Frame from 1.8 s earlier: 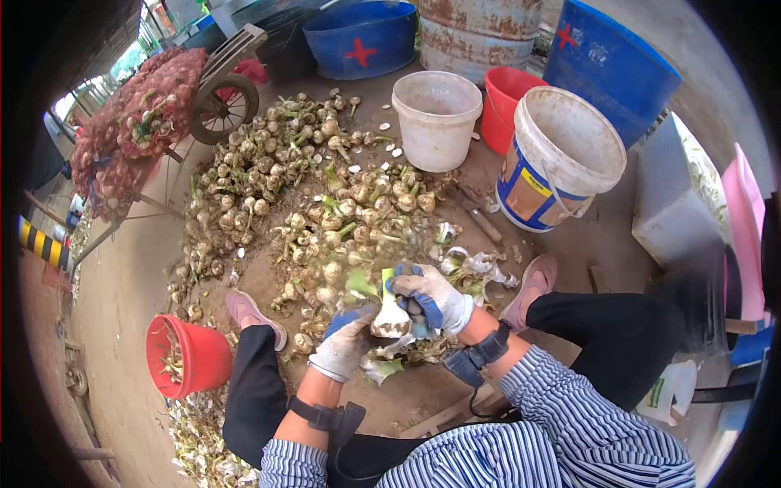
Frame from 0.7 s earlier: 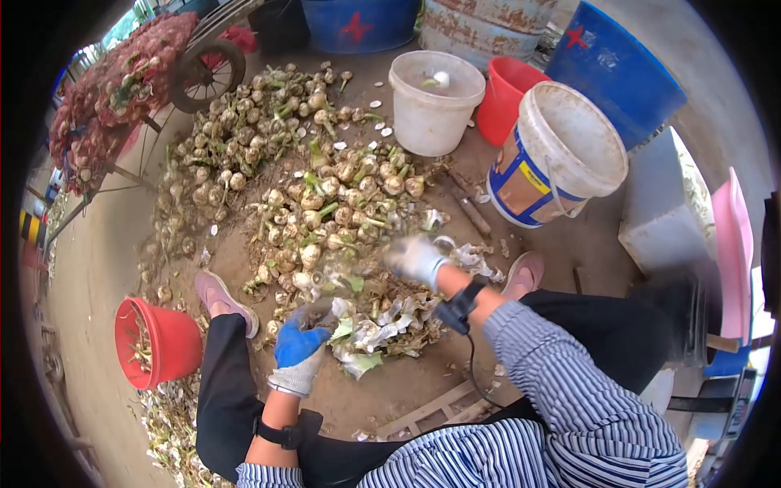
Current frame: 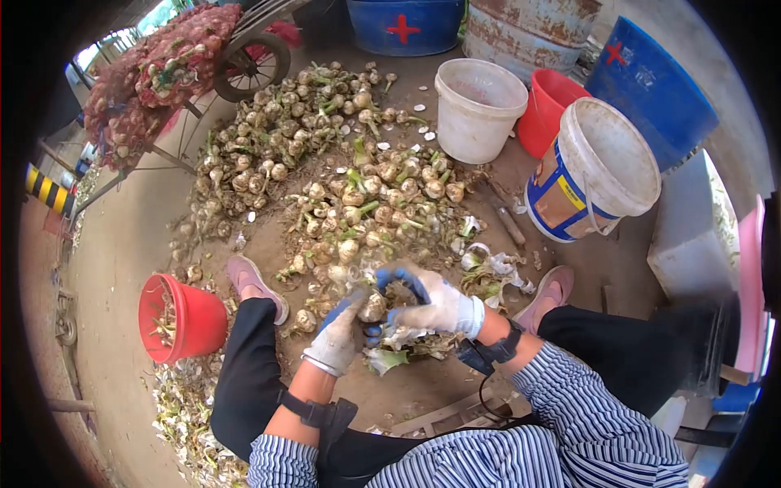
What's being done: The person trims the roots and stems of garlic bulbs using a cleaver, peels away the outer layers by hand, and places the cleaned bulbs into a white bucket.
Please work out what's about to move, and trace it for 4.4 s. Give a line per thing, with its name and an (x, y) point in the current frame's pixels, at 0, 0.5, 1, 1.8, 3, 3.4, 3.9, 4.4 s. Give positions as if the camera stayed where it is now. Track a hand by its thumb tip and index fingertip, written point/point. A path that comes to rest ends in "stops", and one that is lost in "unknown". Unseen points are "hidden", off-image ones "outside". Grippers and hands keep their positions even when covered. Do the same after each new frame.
garlic bulb with green stem: (372, 306) (377, 294) (396, 297) (397, 275) (606, 139) hidden hidden hidden
small knife with light blue handle: (393, 327) (411, 315) (427, 318) hidden hidden hidden hidden (409, 315)
left hand: (358, 291)/(376, 291) (389, 310)/(372, 269) (395, 306)/(388, 270) (375, 283)/(387, 270) (385, 321)/(386, 298) (382, 321)/(379, 302) (379, 307)/(374, 278) (359, 305)/(365, 295)
right hand: (396, 311)/(383, 274) (402, 290)/(391, 295) (411, 278)/(408, 285) (431, 268)/(424, 282) (506, 208)/(489, 198) (412, 262)/(415, 259) (423, 273)/(407, 271) (405, 296)/(403, 298)

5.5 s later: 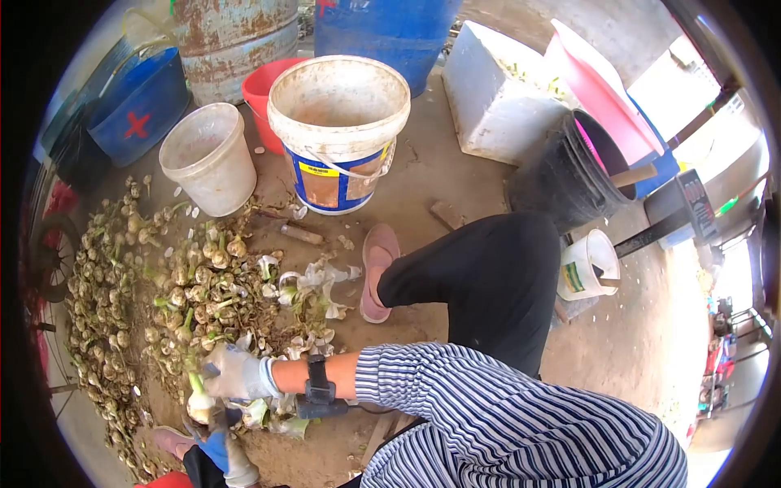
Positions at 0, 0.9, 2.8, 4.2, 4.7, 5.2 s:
garlic bulb with green stem: (201, 404) (203, 403) (149, 186) hidden hidden hidden
garlic bulb with green stem: hidden hidden hidden (221, 416) (214, 403) (197, 426)
small knife with light blue handle: hidden hidden (217, 290) (249, 414) (249, 425) (248, 435)
left hand: (197, 418)/(196, 404) (200, 415)/(197, 393) (196, 416)/(188, 403) (218, 431)/(223, 418) (192, 415)/(205, 398) (169, 434)/(195, 409)
right hand: (207, 387)/(218, 384) (201, 385)/(203, 372) (198, 235)/(174, 252) (228, 406)/(240, 412) (216, 386)/(219, 391) (206, 395)/(211, 406)

